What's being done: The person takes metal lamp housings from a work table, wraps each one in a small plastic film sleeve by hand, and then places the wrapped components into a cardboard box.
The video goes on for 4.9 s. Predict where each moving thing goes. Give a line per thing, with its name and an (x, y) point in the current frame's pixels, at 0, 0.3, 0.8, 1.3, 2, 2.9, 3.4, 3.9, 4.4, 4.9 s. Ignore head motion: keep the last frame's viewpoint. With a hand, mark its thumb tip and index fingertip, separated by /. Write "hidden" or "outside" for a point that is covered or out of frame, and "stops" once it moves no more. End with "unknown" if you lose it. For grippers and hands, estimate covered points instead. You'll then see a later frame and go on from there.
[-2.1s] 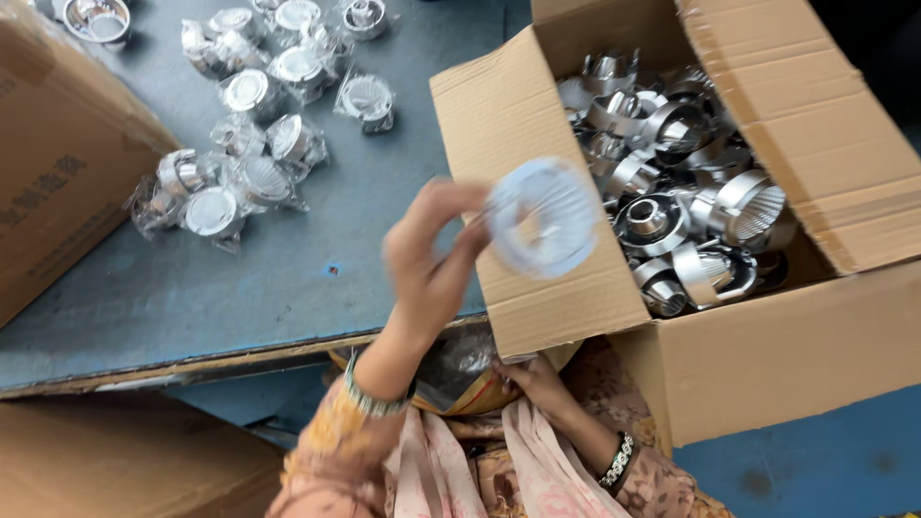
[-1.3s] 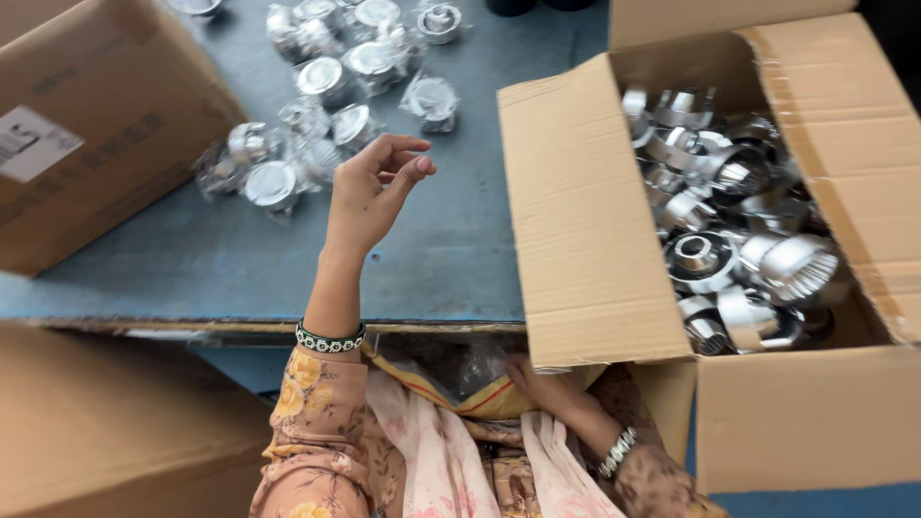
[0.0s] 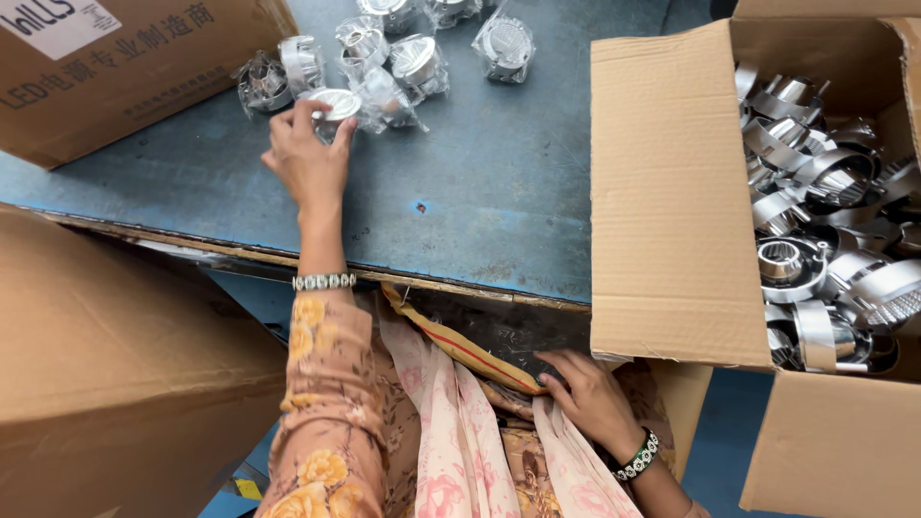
silver lamp housing: (332, 111) (357, 174) (560, 346) (576, 356) (581, 371) (564, 376) (582, 368) (575, 380) (577, 374) (564, 375)
clear plastic sleeve: (332, 114) (357, 174) (560, 340) (576, 353) (580, 367) (564, 374) (581, 364) (575, 377) (576, 371) (564, 374)
left hand: (355, 129)/(322, 113) (345, 203)/(364, 188) (524, 330)/(542, 350) (545, 363)/(552, 338) (561, 381)/(560, 358) (566, 393)/(553, 376) (564, 388)/(563, 351) (563, 397)/(557, 373) (550, 387)/(545, 377) (554, 371)/(550, 356)
right hand: (547, 376)/(543, 356) (534, 380)/(531, 352) (566, 367)/(578, 318) (579, 397)/(582, 339) (550, 395)/(572, 340) (547, 404)/(558, 338) (558, 398)/(572, 326) (548, 419)/(561, 337) (554, 403)/(560, 345) (555, 400)/(555, 337)

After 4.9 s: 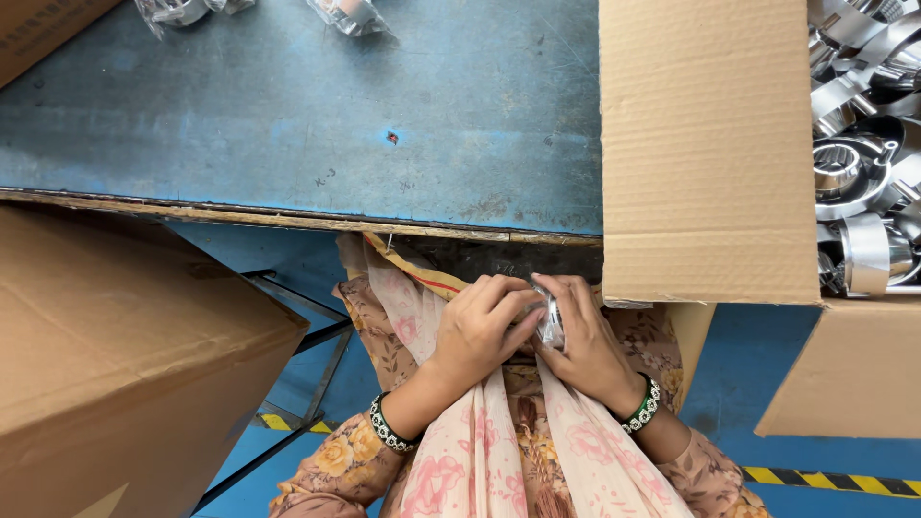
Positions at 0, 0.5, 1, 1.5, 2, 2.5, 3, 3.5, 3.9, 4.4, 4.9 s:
silver lamp housing: (548, 318) (558, 325) (573, 302) (573, 301) (572, 300) (531, 313) (879, 163) hidden hidden hidden hidden
silver lamp housing: (350, 13) (350, 13) (350, 13) (350, 13) (350, 13) (350, 13) (350, 13) (350, 13) (350, 13) (322, 22) (544, 313)
clear plastic sleeve: (548, 317) (553, 321) (569, 299) (576, 311) (565, 322) (539, 322) (540, 321) (540, 270) hidden hidden hidden
clear plastic sleeve: (353, 16) (353, 16) (353, 16) (353, 16) (353, 16) (353, 16) (353, 16) (353, 16) (353, 16) (327, 29) (544, 316)
left hand: (538, 311)/(533, 296) (526, 308)/(531, 306) (531, 314)/(533, 318) (558, 346)/(561, 350) (565, 330)/(555, 298) (519, 327)/(517, 277) (823, 215)/(914, 92) (598, 50)/outside (332, 18)/outside (336, 27)/outside (557, 373)/(539, 291)
right hand: (542, 339)/(537, 274) (529, 340)/(542, 297) (573, 332)/(584, 275) (599, 291)/(582, 281) (614, 287)/(587, 267) (573, 300)/(571, 282) (568, 291)/(567, 280) (561, 280)/(558, 270) (552, 261)/(540, 254) (546, 268)/(549, 250) (549, 336)/(549, 245)

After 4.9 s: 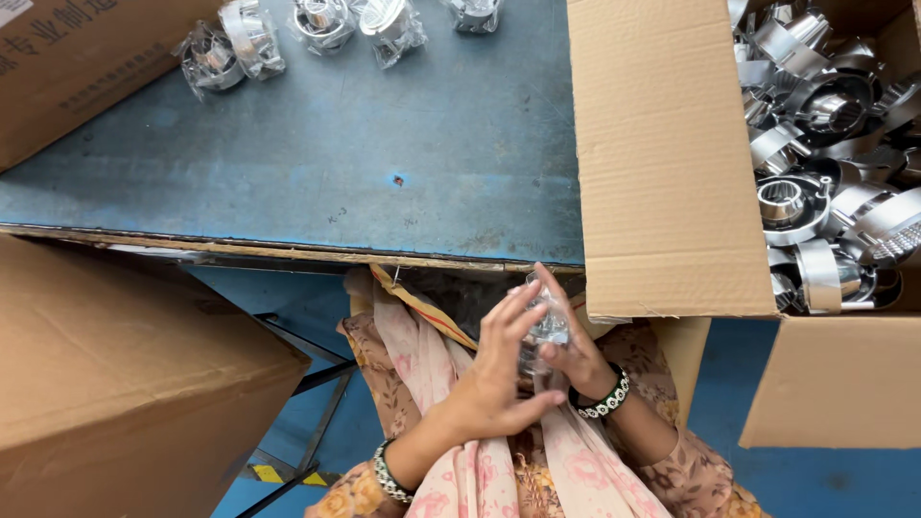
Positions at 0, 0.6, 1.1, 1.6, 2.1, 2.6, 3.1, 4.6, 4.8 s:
silver lamp housing: (543, 328) (564, 329) (560, 338) (573, 346) (568, 330) (534, 335) (536, 329) (860, 130) (860, 130)
silver lamp housing: (475, 11) (475, 11) (475, 11) (475, 11) (475, 11) (475, 11) (475, 11) (475, 11) (495, 5)
clear plastic sleeve: (543, 331) (566, 332) (561, 340) (571, 344) (560, 323) (537, 332) (543, 331) (500, 257) (518, 262)
clear plastic sleeve: (475, 14) (475, 14) (475, 14) (475, 14) (475, 14) (475, 14) (475, 14) (475, 14) (499, 6)
left hand: (556, 382)/(536, 303) (542, 321)/(533, 312) (561, 357)/(543, 335) (546, 360)/(540, 356) (525, 341)/(526, 331) (521, 327)/(531, 314) (512, 328)/(518, 315) (482, 9)/outside (498, 16)/outside
right hand: (548, 349)/(546, 266) (596, 316)/(561, 292) (580, 319)/(551, 305) (591, 313)/(565, 308) (601, 305)/(566, 288) (550, 349)/(546, 315) (557, 322)/(554, 310) (522, 247)/(528, 244) (538, 244)/(528, 232)

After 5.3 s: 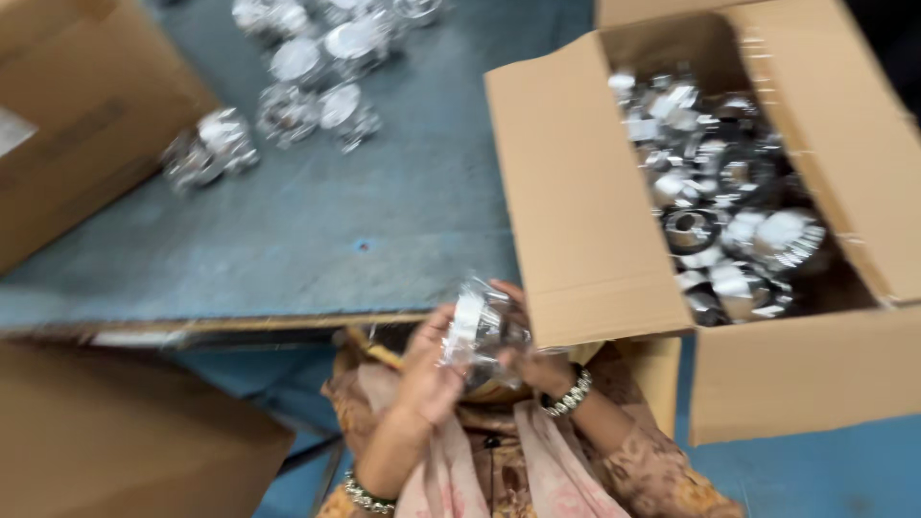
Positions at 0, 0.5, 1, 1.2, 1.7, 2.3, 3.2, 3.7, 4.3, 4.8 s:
silver lamp housing: (476, 328) (487, 375) (477, 376) (478, 367) (489, 386) (491, 391) (471, 418) (493, 404) (479, 395) (476, 392)
clear plastic sleeve: (479, 324) (487, 369) (477, 377) (478, 369) (492, 389) (493, 393) (471, 419) (490, 408) (483, 395) (473, 393)
left hand: (457, 321)/(462, 302) (480, 365)/(477, 354) (458, 366)/(478, 335) (459, 364)/(479, 332) (507, 417)/(496, 343) (506, 405)/(498, 359) (489, 446)/(484, 403) (485, 390)/(500, 375) (500, 423)/(468, 363) (514, 420)/(477, 356)
right hand: (496, 354)/(499, 291) (493, 418)/(508, 338) (496, 394)/(505, 362) (496, 390)/(507, 365) (511, 376)/(517, 373) (522, 376)/(531, 371) (496, 420)/(504, 434) (507, 392)/(520, 412) (506, 423)/(524, 437) (544, 402)/(540, 390)

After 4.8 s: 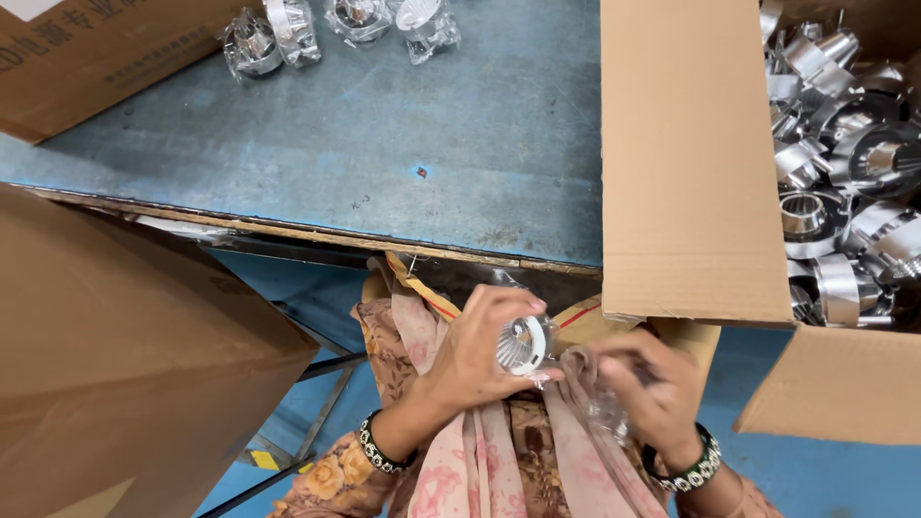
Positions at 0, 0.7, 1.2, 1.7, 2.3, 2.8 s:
silver lamp housing: (522, 345) (554, 378) (712, 417) (794, 166) (794, 166) hidden
clear plastic sleeve: (527, 345) (551, 389) (525, 293) hidden hidden hidden
left hand: (559, 381)/(536, 308) (519, 387)/(541, 337) (496, 296)/(495, 281) (501, 314)/(500, 285) (497, 335)/(492, 315) (462, 179)/(481, 155)
right hand: (592, 367)/(588, 355) (588, 382)/(584, 384) (676, 433)/(693, 413) outside (522, 300)/(521, 289) (547, 297)/(547, 280)

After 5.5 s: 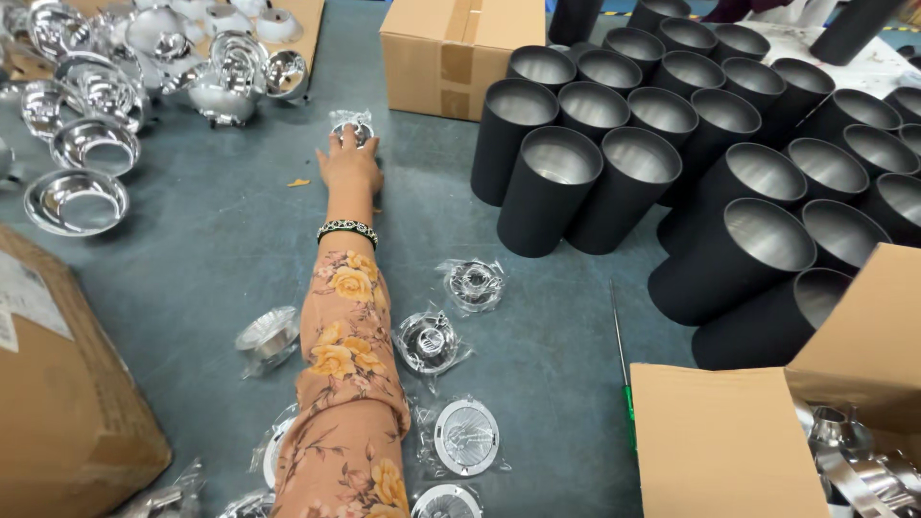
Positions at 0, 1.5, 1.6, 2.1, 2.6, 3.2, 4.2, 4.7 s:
plastic-wrapped lamp housing: (351, 132) outside stops
left hand: (371, 159)/(380, 133) outside outside outside outside outside outside outside
right hand: outside/(572, 504) outside outside outside outside outside outside outside

